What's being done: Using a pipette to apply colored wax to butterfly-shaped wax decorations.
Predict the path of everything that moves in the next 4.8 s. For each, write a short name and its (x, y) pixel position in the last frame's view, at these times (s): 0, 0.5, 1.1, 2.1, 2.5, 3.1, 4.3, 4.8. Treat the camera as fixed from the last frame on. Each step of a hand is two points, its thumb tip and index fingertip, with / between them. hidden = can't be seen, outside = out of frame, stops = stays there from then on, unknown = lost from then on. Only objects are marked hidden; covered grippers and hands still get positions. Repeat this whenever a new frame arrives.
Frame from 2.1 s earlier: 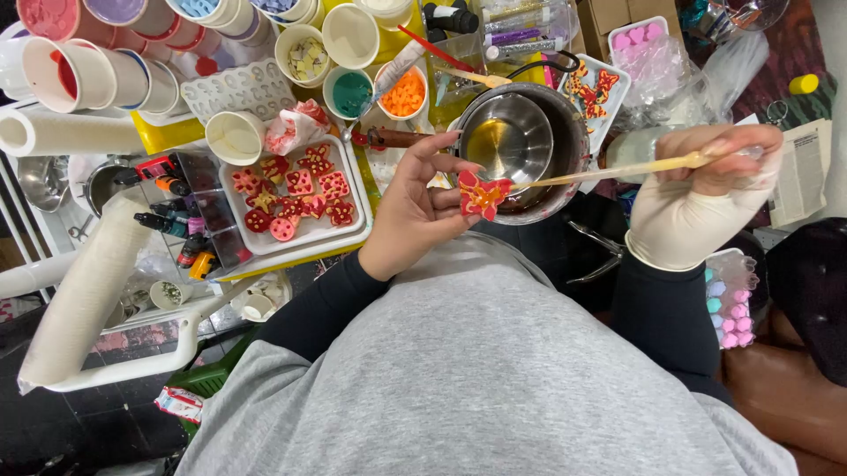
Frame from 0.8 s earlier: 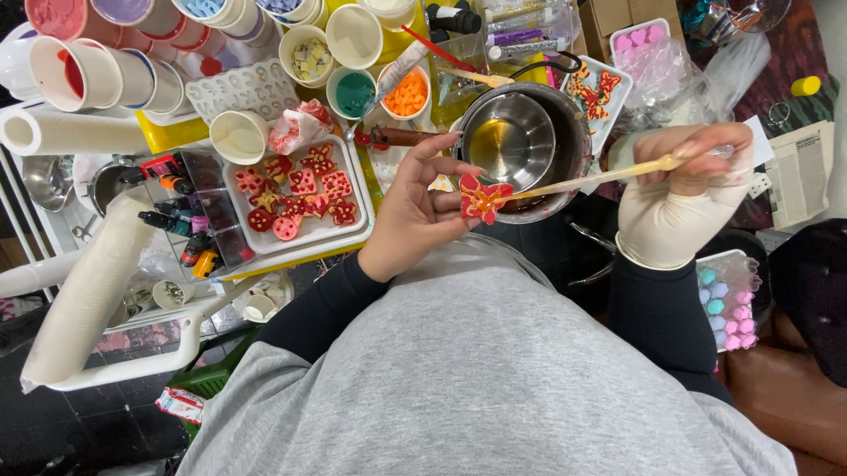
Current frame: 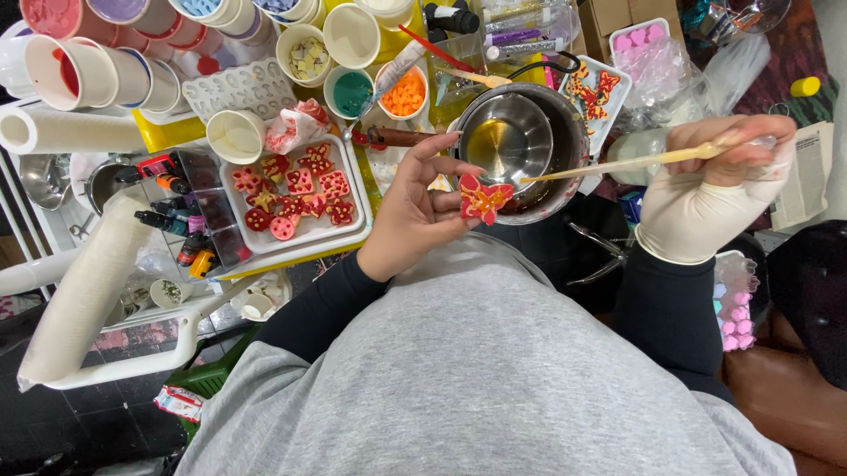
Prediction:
plastic pipette: (642, 161) (622, 157) (608, 159) (643, 148) (569, 154) (546, 144) (548, 132) (562, 133)
red and gold wax butterfly: (484, 198) (488, 198) (487, 207) (483, 203) (458, 199) (447, 197) (445, 200) (457, 191)
left hand: (468, 220)/(452, 134) (471, 215)/(457, 132) (468, 219)/(467, 130) (464, 216)/(461, 131) (443, 217)/(431, 137) (434, 216)/(415, 142) (434, 219)/(414, 144) (449, 211)/(431, 141)
right hand: (754, 150)/(723, 146) (725, 135)/(698, 137) (701, 140)/(671, 140) (744, 140)/(721, 139) (603, 147)/(619, 155) (576, 126)/(584, 135) (570, 122)/(589, 122) (590, 131)/(602, 124)

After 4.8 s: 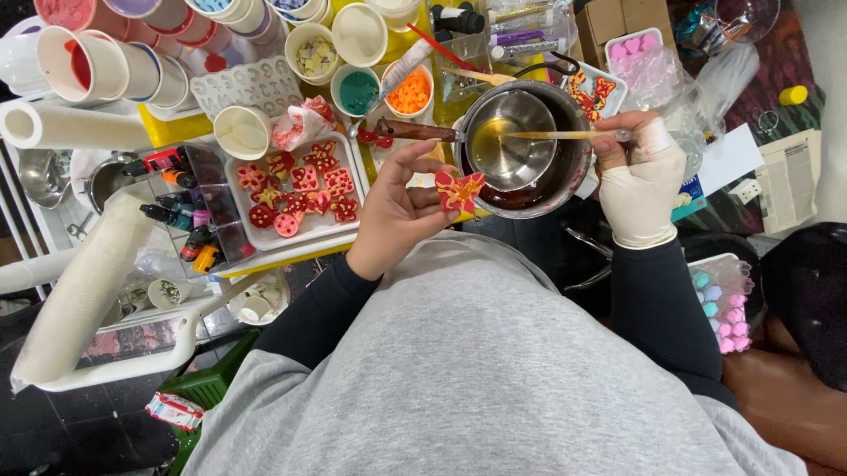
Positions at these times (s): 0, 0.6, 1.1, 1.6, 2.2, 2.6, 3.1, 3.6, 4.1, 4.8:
plastic pipette: (562, 135) (637, 160) (606, 192) (593, 190) (607, 180) (583, 186) (581, 184) (600, 185) (581, 186) (578, 184)
red and gold wax butterfly: (459, 192) (480, 166) (480, 164) (488, 173) (481, 179) (484, 185) stops
left hand: (452, 211)/(434, 141) (482, 191)/(456, 128) (483, 191)/(458, 130) (484, 198)/(459, 130) (470, 199)/(447, 129) (474, 205)/(452, 133) stops
right hand: (590, 133)/(602, 126) (732, 188)/(718, 170) (692, 222)/(687, 194) (663, 226)/(670, 191) (692, 210)/(688, 181) (648, 215)/(651, 188) (644, 215)/(646, 187) (684, 220)/(688, 190) (642, 216)/(650, 185) (640, 212)/(643, 186)

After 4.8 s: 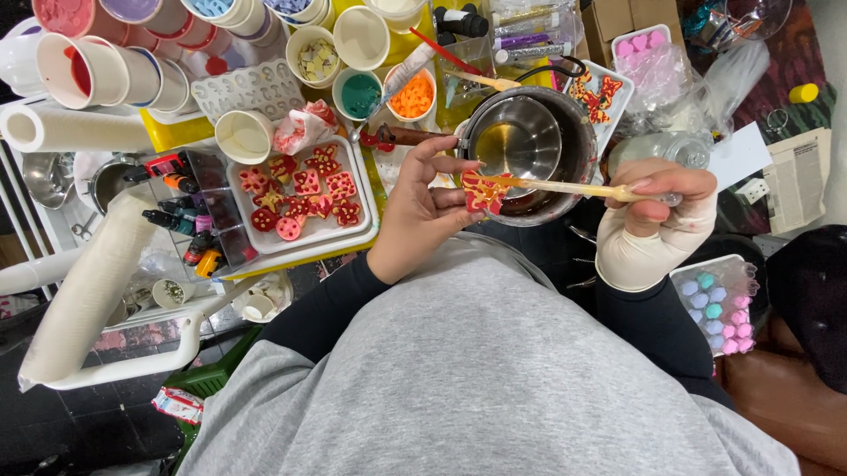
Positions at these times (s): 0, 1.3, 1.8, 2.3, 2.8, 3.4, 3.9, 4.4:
plastic pipette: (580, 189) (591, 211) (591, 209) (597, 207) (593, 208) (601, 206) (596, 197) (593, 170)
red and gold wax butterfly: (486, 192) (469, 182) (467, 181) (469, 180) (469, 180) (468, 182) (441, 184) (360, 216)
left hand: (474, 212)/(453, 138) (466, 205)/(437, 139) (464, 205)/(435, 137) (466, 203)/(437, 137) (465, 204)/(445, 146) (466, 205)/(442, 144) (438, 203)/(421, 168) (366, 235)/(342, 199)
right hand: (643, 219)/(646, 191) (679, 242)/(668, 214) (670, 241)/(670, 209) (689, 241)/(685, 208) (681, 240)/(672, 210) (705, 229)/(686, 203) (700, 210)/(674, 192) (680, 177)/(660, 167)

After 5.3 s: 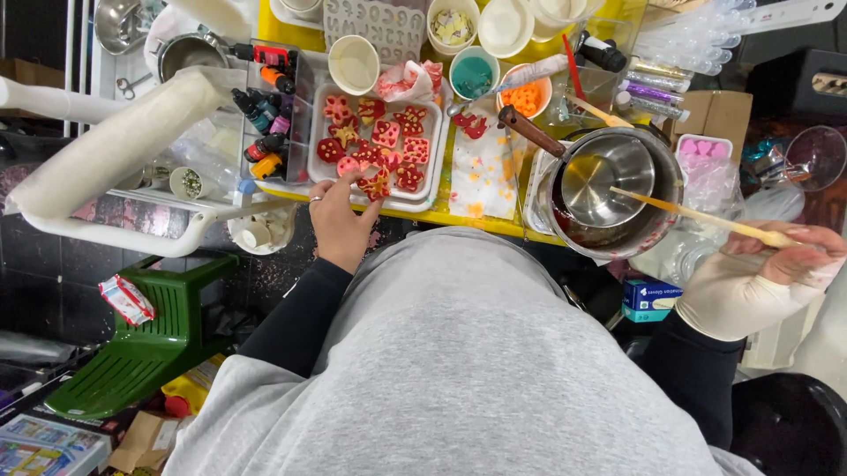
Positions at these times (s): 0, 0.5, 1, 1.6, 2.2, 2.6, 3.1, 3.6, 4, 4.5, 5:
plastic pipette: (712, 221) (715, 224) (717, 222) (723, 226) (722, 225) (722, 223) (691, 214) (673, 214) (674, 204) (663, 202) (660, 201)
red and gold wax butterfly: (376, 185) (386, 194) (388, 186) (381, 177) (389, 174) stops
small red wax figure: (474, 127) (474, 127) (474, 127) (474, 127) (474, 127) (474, 127) (481, 136) (488, 146) (494, 154) (469, 185) (478, 192)
left hand: (379, 203)/(361, 176) (387, 214)/(381, 181) (384, 203)/(378, 172) (380, 193)/(373, 160) (377, 179)/(384, 152) (370, 165)/(385, 145) (500, 155)/(498, 121) (501, 149)/(500, 123) (507, 161)/(504, 143) (494, 194)/(492, 171) (503, 206)/(502, 182)
right hand: (804, 260)/(779, 245) (804, 260)/(783, 246) (816, 257)/(785, 247) (815, 264)/(790, 249) (812, 264)/(792, 250) (819, 266)/(797, 250) (741, 235)/(740, 237) (708, 220)/(715, 234) (709, 218)/(719, 228) (691, 215)/(703, 230) (686, 213)/(697, 226)

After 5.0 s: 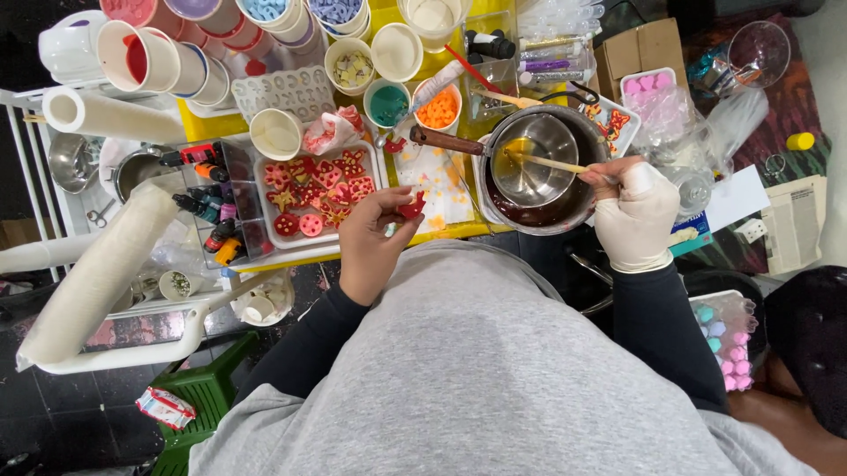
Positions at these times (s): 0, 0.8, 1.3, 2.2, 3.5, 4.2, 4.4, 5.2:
plastic pipette: (559, 165) (557, 173) (585, 169) (580, 180) (564, 187) (566, 179) (597, 167) (611, 176)
small red wax figure: (412, 206) (433, 210) (442, 209) (456, 175) (455, 177) (454, 180) (451, 181) (501, 190)
left hand: (419, 219)/(409, 197) (439, 229)/(434, 204) (447, 225)/(444, 199) (445, 191)/(458, 174) (447, 191)/(455, 172) (449, 199)/(450, 176) (454, 197)/(446, 174) (501, 207)/(501, 177)
right hand: (585, 169)/(598, 177) (573, 185)/(591, 174) (614, 178)/(629, 169) (638, 185)/(632, 183) (591, 194)/(601, 190) (596, 185)/(601, 167) (646, 170)/(648, 168) (672, 169)/(658, 170)

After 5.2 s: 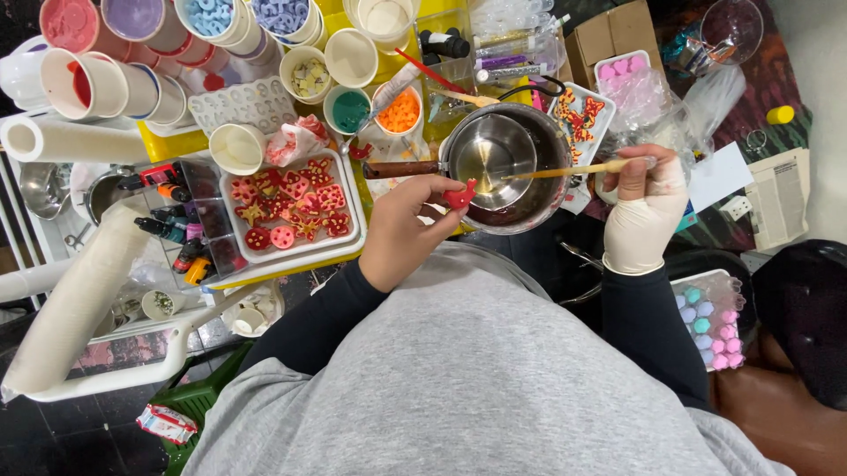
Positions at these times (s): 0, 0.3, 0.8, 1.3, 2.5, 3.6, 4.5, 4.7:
plastic pipette: (576, 171) (604, 171) (602, 187) (593, 194) (584, 215) (575, 215) (619, 205) (607, 211)
small red wax figure: (461, 196) (472, 195) (479, 191) (481, 189) (481, 189) (483, 191) (479, 194) (476, 194)
left hand: (463, 212)/(460, 182) (474, 208)/(469, 187) (480, 207)/(478, 181) (482, 205)/(479, 179) (484, 204)/(477, 180) (479, 207)/(479, 179) (483, 212)/(477, 184) (479, 212)/(475, 186)
right hand: (634, 160)/(623, 161) (682, 182)/(666, 175) (685, 211)/(675, 192) (665, 222)/(660, 200) (660, 248)/(658, 217) (642, 249)/(645, 220) (692, 243)/(692, 216) (685, 249)/(681, 219)

